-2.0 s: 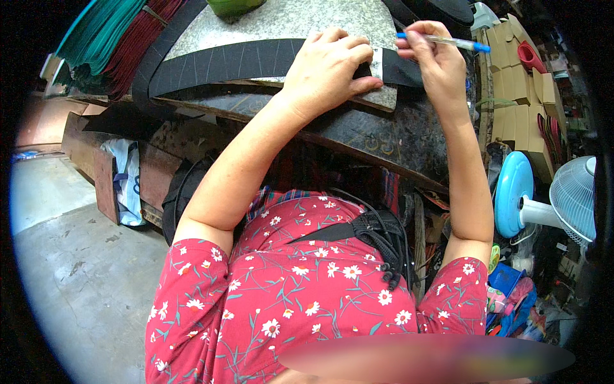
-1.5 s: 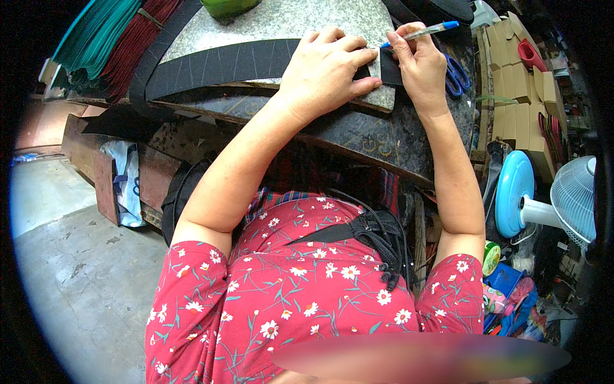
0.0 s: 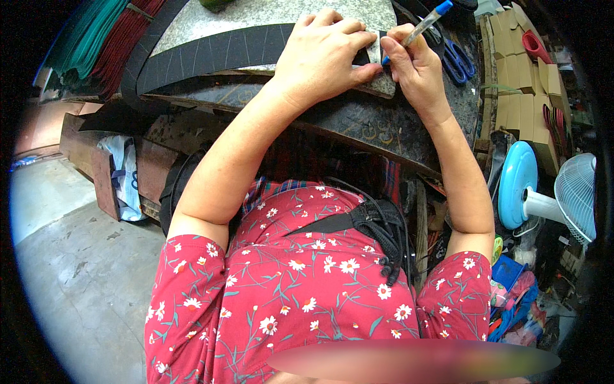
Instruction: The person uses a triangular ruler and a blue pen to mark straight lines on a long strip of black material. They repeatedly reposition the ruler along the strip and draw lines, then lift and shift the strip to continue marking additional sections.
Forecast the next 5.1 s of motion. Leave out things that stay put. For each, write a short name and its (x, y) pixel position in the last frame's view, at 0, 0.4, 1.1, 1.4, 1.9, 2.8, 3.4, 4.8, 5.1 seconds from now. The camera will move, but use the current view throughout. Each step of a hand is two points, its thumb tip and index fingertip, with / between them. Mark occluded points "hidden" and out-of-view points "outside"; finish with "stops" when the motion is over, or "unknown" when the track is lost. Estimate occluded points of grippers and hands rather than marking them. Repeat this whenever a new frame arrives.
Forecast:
blue and clear pen: (416, 33) (418, 27) (421, 22) (419, 16) (406, 17) (418, 15) (412, 25) (366, 67) (358, 67)
small triangular ruler: (374, 50) (373, 46) (372, 47) (373, 49) (369, 44) (373, 46) (371, 47) (352, 41) (350, 42)
long black strip: (245, 47) (243, 48) (241, 49) (240, 49) (238, 49) (237, 50) (238, 49) (230, 47) (227, 49)
left hand: (377, 67)/(369, 39) (373, 66)/(376, 20) (373, 68)/(370, 9) (376, 68)/(371, 10) (375, 68)/(369, 8) (376, 67)/(365, 5) (374, 65)/(372, 14) (341, 46)/(342, 0) (340, 45)/(344, 4)
right hand: (386, 37)/(385, 39) (385, 37)/(382, 38) (386, 26)/(382, 27) (388, 18)/(384, 21) (375, 19)/(374, 17) (385, 16)/(382, 16) (380, 28)/(378, 31) (380, 55)/(369, 47) (371, 58)/(362, 44)

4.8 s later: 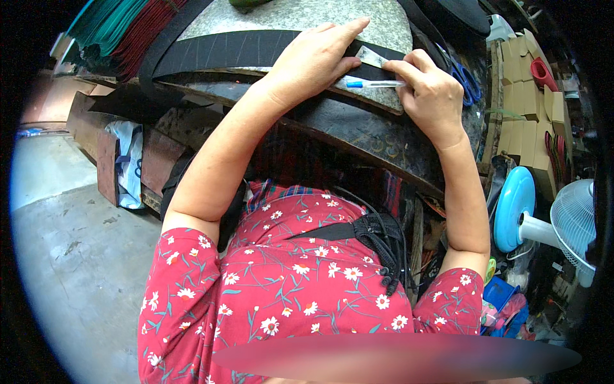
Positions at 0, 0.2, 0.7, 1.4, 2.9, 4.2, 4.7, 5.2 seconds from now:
blue and clear pen: (382, 84) (375, 84) (382, 107) (391, 106) (399, 101) (404, 97) (449, 36) (425, 33)
small triangular ruler: (371, 58) (369, 58) (377, 74) (388, 65) (390, 66) (392, 67) stops
left hand: (360, 61)/(366, 18) (360, 60)/(368, 21) (357, 64)/(369, 30) (359, 67)/(379, 47) (368, 79)/(384, 68) (385, 77)/(385, 62) (383, 79)/(391, 59) (382, 81)/(390, 58)
right hand: (396, 74)/(386, 65) (387, 76)/(380, 62) (384, 94)/(384, 77) (396, 86)/(395, 72) (398, 85)/(402, 72) (400, 81)/(402, 69) (417, 34)/(414, 31) (401, 41)/(406, 39)

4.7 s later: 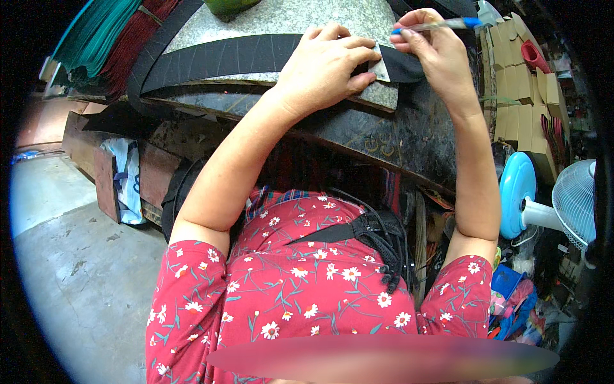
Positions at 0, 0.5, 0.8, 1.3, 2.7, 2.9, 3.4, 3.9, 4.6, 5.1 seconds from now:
blue and clear pen: (435, 26) (410, 24) (398, 18) (418, 40) (426, 44) (422, 36) (425, 34) (439, 39) (409, 62) (401, 64)
small triangular ruler: (380, 65) (380, 68) (380, 68) (379, 66) (378, 65) (380, 66) (379, 65) (387, 64) (401, 55) (410, 49)
long black strip: (245, 56) (244, 55) (244, 55) (247, 54) (244, 55) (244, 56) (242, 56) (234, 53) (225, 61) (227, 60)
left hand: (371, 76)/(377, 55) (370, 78)/(377, 54) (371, 77)/(376, 54) (371, 76)/(376, 53) (372, 77)/(373, 25) (372, 78)/(374, 26) (372, 77)/(376, 24) (378, 84)/(377, 32) (196, 66)/(185, 46) (174, 71)/(150, 56)
right hand: (402, 27)/(399, 24) (386, 35)/(391, 33) (380, 31)/(386, 29) (387, 54)/(395, 50) (393, 45)/(393, 46) (390, 44)/(392, 45) (396, 30)/(395, 30) (417, 36)/(413, 30) (406, 65)/(400, 49) (408, 69)/(401, 51)

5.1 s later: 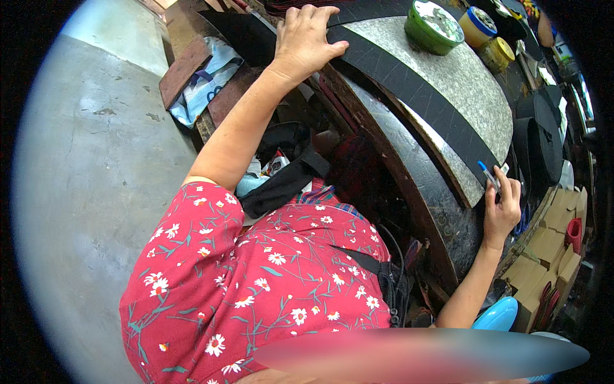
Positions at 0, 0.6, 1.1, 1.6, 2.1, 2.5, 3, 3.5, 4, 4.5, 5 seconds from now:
blue and clear pen: (490, 177) (490, 178) (489, 178) (488, 177) (484, 176) (482, 177) (480, 177) (487, 174) (498, 174) (539, 185) (515, 191)
long black strip: (392, 74) (398, 76) (399, 79) (404, 84) (407, 90) (408, 94) (413, 98) (420, 108) (416, 103) stops
left hand: (340, 40)/(333, 11) (339, 34)/(345, 22) (342, 45)/(358, 46) (375, 70)/(387, 64) (386, 83)/(398, 77) (382, 90)/(397, 85) (407, 116)/(416, 104) (425, 143)/(435, 125) (445, 171)/(457, 150) (453, 187)/(473, 173) (451, 189)/(468, 174)
right hand: (492, 183)/(497, 168) (491, 183)/(497, 168) (492, 184)/(497, 169) (491, 184)/(496, 169) (488, 182)/(493, 168) (488, 184)/(493, 170) (490, 183)/(495, 172) (495, 183)/(501, 176) (500, 180)/(505, 171) (527, 183)/(529, 173) (490, 173)/(492, 177)

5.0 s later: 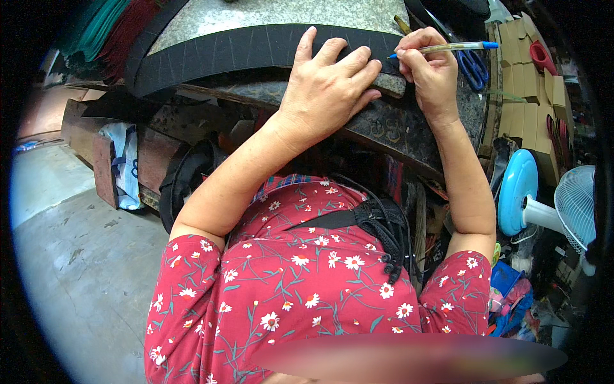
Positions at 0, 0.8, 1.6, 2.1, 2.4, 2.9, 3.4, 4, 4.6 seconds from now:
blue and clear pen: (443, 48) (442, 54) (424, 5) (381, 29) (375, 36) (379, 80) (363, 80) (366, 66) (364, 81)
small triangular ruler: (403, 26) (403, 26) (403, 26) (399, 29) (394, 38) (384, 56) (366, 50) (371, 35) (351, 51)
long black strip: (257, 47) (257, 47) (254, 47) (248, 48) (248, 48) (238, 46) (230, 33) stops
left hand: (372, 93)/(377, 65) (374, 96)/(376, 67) (362, 81)/(372, 67) (350, 76)/(368, 64) (345, 73)/(367, 63) (323, 72)/(351, 61) (308, 64)/(331, 53) (322, 62)/(334, 52) (332, 66)/(348, 49)
right hand: (402, 48)/(406, 50) (397, 51)/(398, 54) (434, 24)/(427, 15) (399, 40)/(401, 24) (391, 42)/(395, 36) (385, 83)/(388, 65) (383, 81)/(375, 64) (398, 56)/(392, 47) (385, 75)/(377, 60)

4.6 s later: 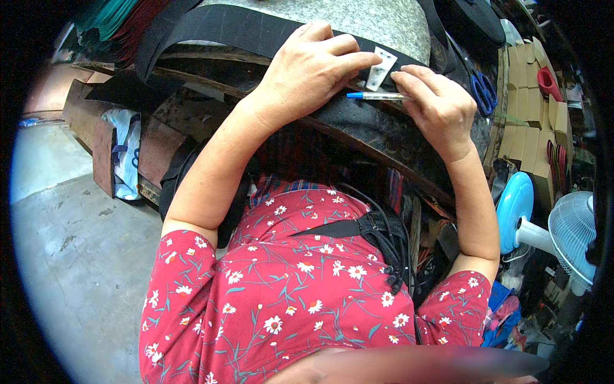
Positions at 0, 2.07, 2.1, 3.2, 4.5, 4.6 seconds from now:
blue and clear pen: (382, 96) (382, 94) (383, 94) (450, 30) (451, 45) (449, 45)
small triangular ruler: (381, 68) (395, 67) stops
long black strip: (256, 32) (260, 39) (260, 39) (263, 39) stops
left hand: (353, 77)/(371, 63) (359, 64)/(383, 59) (359, 64)/(383, 59) (391, 81)/(385, 57) (395, 87)/(398, 56) (395, 86)/(398, 54)
right hand: (402, 93)/(398, 77) (399, 92)/(401, 77) (399, 92)/(401, 77) (418, 21)/(414, 21) (426, 39)/(424, 38) (424, 38)/(423, 37)

